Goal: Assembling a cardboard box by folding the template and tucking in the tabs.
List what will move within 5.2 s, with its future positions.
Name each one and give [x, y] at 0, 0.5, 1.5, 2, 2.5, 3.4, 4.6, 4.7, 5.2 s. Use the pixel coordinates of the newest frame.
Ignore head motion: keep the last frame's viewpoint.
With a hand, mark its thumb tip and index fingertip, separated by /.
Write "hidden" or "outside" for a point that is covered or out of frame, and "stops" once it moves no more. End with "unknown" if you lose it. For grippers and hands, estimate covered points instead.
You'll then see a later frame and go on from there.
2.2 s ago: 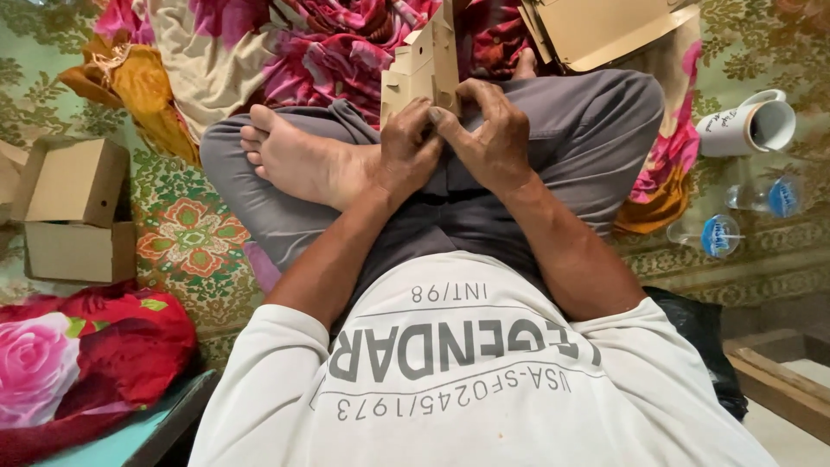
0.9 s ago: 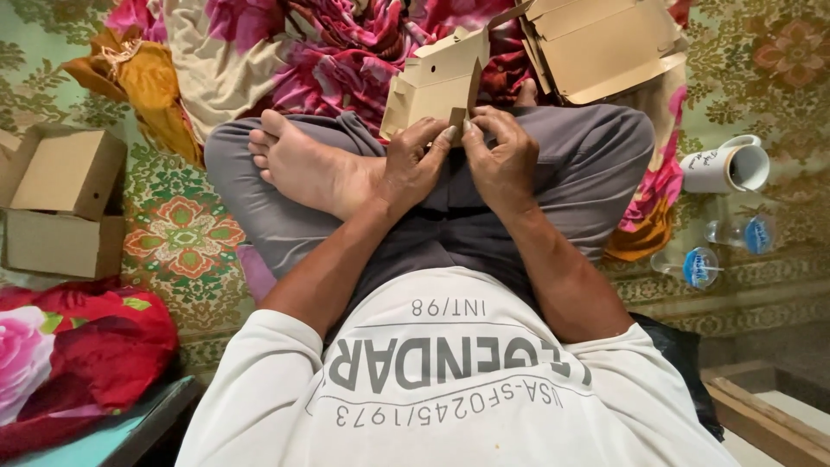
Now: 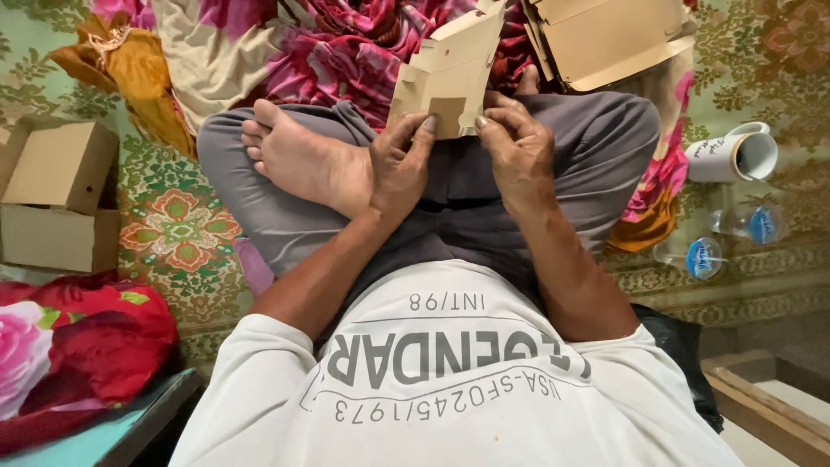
brown cardboard box template: [445, 78] [451, 123] [458, 138] [459, 139] [446, 125] [438, 125] [435, 131] stops
left hand: [429, 118]/[438, 116] [469, 163]/[468, 152] [474, 192]/[468, 197] [474, 190]/[470, 193] [438, 174]/[446, 185] [457, 183]/[456, 193] [453, 182]/[454, 192] [444, 184]/[457, 182] [453, 193]/[459, 184]
right hand: [478, 119]/[479, 122] [505, 160]/[497, 164] [512, 186]/[499, 201] [505, 189]/[499, 197] [495, 171]/[487, 167] [481, 172]/[474, 176] [472, 180]/[463, 182] stops

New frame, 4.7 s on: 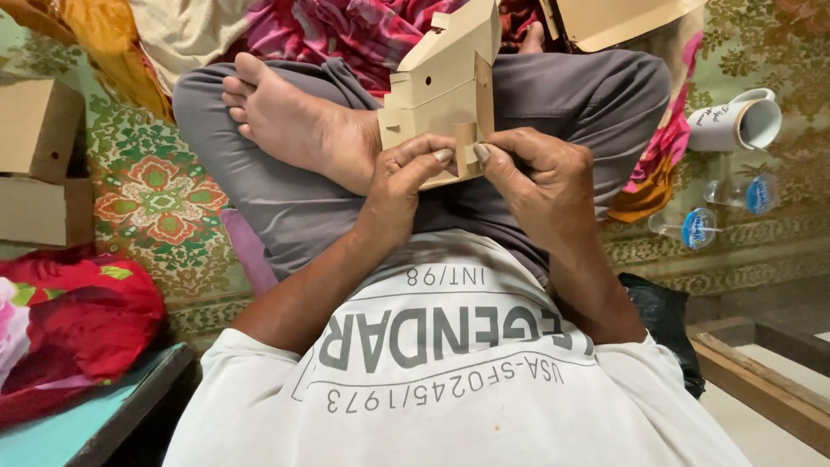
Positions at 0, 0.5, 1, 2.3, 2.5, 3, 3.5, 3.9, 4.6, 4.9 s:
brown cardboard box template: [442, 91] [446, 94] [444, 92] [445, 94] [445, 86] [441, 84] [435, 81] [431, 81] [452, 88] [475, 102]
left hand: [451, 150]/[464, 147] [459, 159]/[466, 149] [457, 156]/[468, 145] [456, 141]/[461, 144] [442, 132]/[443, 141] [455, 129]/[455, 136] [440, 134]/[442, 136] [464, 131]/[459, 149] [457, 182]/[439, 199] [467, 198]/[435, 222]
right hand: [484, 143]/[477, 147] [486, 141]/[479, 145] [487, 144]/[479, 148] [466, 162]/[484, 139] [460, 159]/[485, 116] [453, 157]/[476, 117] [440, 162]/[467, 122] [438, 169]/[458, 127] [521, 149]/[537, 105] [499, 126]/[529, 102]

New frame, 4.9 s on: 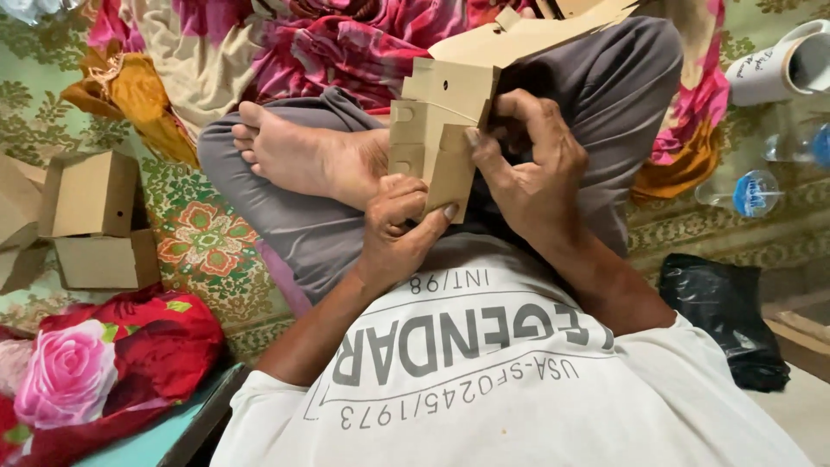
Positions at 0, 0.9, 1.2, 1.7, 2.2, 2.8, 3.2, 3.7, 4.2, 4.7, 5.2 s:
brown cardboard box template: [447, 110] [415, 120] [406, 121] [383, 146] [375, 144] [370, 139] [365, 132] [368, 129] [361, 129] [363, 122] [381, 131]
left hand: [458, 205]/[430, 232] [447, 190]/[449, 209] [457, 193]/[456, 174] [452, 204]/[448, 218] [424, 140]/[439, 171] [419, 146]/[419, 165] [408, 138]/[411, 172] [422, 137]/[417, 170] [422, 149]/[437, 173] [427, 148]/[442, 155] [444, 153]/[454, 174]
right hand: [475, 130]/[500, 101] [476, 122]/[473, 115] [457, 137]/[458, 120] [440, 184]/[454, 158] [411, 221]/[432, 161] [444, 185]/[433, 167] [424, 200]/[439, 160] [425, 185]/[436, 178] [447, 182]/[450, 175] [468, 169]/[467, 154] [466, 195]/[467, 170]

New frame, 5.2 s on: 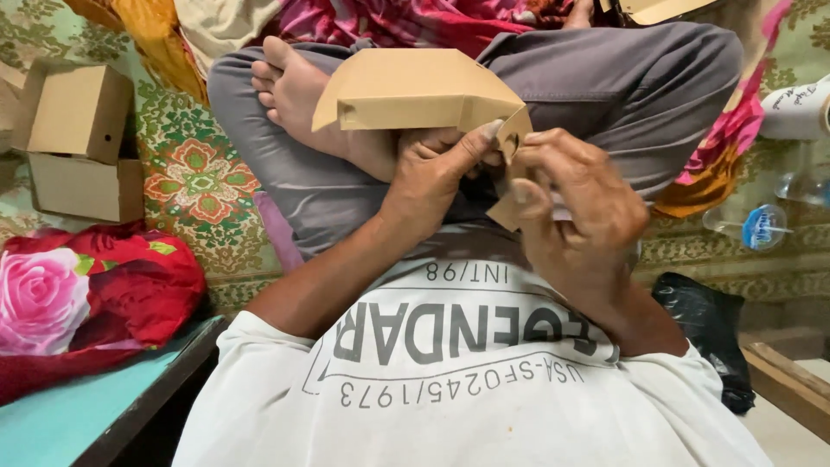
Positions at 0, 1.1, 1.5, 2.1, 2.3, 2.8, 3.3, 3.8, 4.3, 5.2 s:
brown cardboard box template: [434, 96] [468, 81] [474, 86] [500, 80] [510, 80] [524, 73] [520, 76] stops
left hand: [493, 132]/[497, 156] [472, 133]/[491, 144] [499, 193]/[506, 159] [505, 178]/[509, 175] [509, 174]/[515, 168] [512, 164]/[517, 161] [521, 160]/[524, 170] [518, 158]/[526, 162] [517, 154]/[521, 162] [516, 148]/[514, 152]
right hand: [524, 182]/[522, 155] [551, 173]/[548, 162] [574, 166]/[564, 151] [579, 163]/[572, 148] [568, 160]/[562, 148] [580, 152]/[565, 141] [569, 165]/[558, 150] [560, 166]/[549, 159] [559, 166]/[550, 155] [541, 165]/[544, 159]

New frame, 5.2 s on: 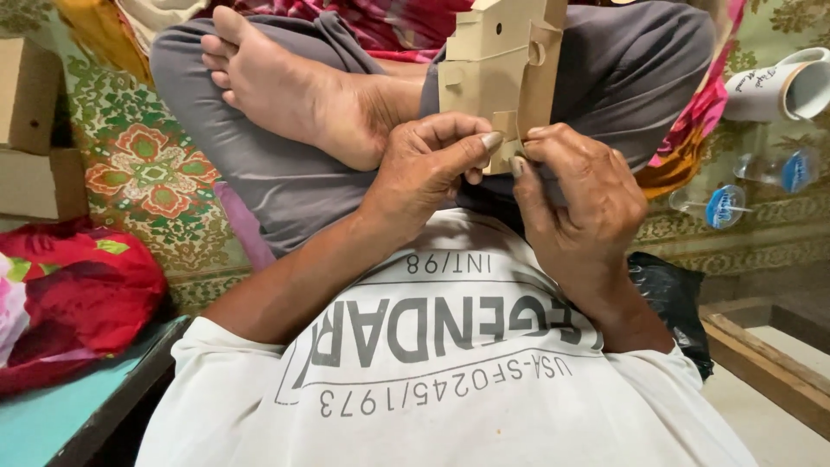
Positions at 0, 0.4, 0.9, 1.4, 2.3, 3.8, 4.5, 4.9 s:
brown cardboard box template: [501, 65] [504, 68] [508, 70] [522, 61] [498, 31] [463, 32] [450, 35] [454, 38]
left hand: [496, 139]/[494, 142] [488, 142]/[493, 145] [497, 175]/[498, 167] [495, 173]/[505, 157] [475, 140]/[470, 131] [459, 99]/[457, 102] [449, 100]/[444, 80] [452, 113]/[438, 71]
right hand: [524, 157]/[526, 151] [517, 152]/[521, 151] [516, 153]/[518, 152] [505, 150]/[511, 149] [508, 106]/[535, 57] [479, 136]/[481, 102] [466, 140]/[476, 103] [486, 138]/[501, 89]

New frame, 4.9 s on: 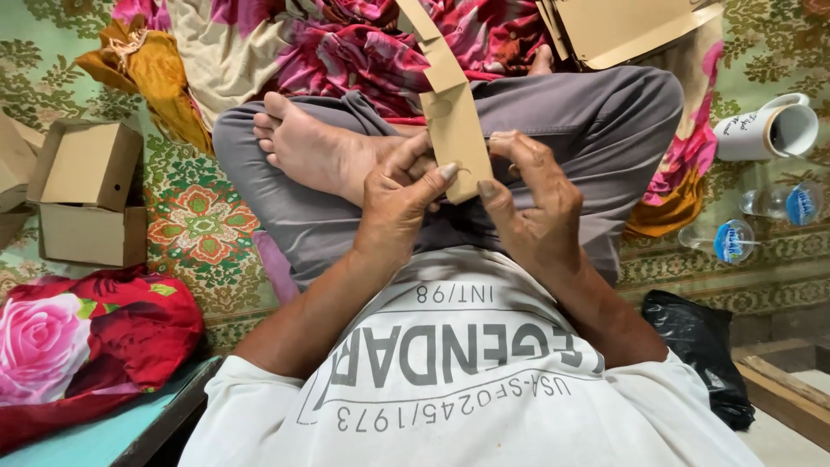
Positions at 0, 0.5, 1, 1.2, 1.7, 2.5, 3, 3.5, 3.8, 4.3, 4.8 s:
brown cardboard box template: [451, 106] [459, 103] [452, 105] [444, 104] [430, 105] [434, 108] [443, 98] [446, 101] [445, 103] [441, 107] [439, 114]
left hand: [454, 164]/[442, 132] [465, 183]/[455, 147] [474, 210]/[474, 193] [453, 207]/[464, 193] [402, 112]/[425, 119] [434, 117]/[432, 125] [449, 111]/[446, 120] [451, 114]/[450, 127] [401, 105]/[410, 111] [417, 109]/[423, 111] [437, 123]/[431, 122]
right hand: [480, 181]/[490, 142] [455, 160]/[477, 132] [442, 160]/[468, 133] [444, 165]/[467, 137] [440, 176]/[457, 146] [439, 169]/[463, 148] [461, 158]/[472, 153] [485, 147]/[488, 131] [482, 154]/[485, 141] [470, 158]/[476, 146] [483, 156]/[485, 140]

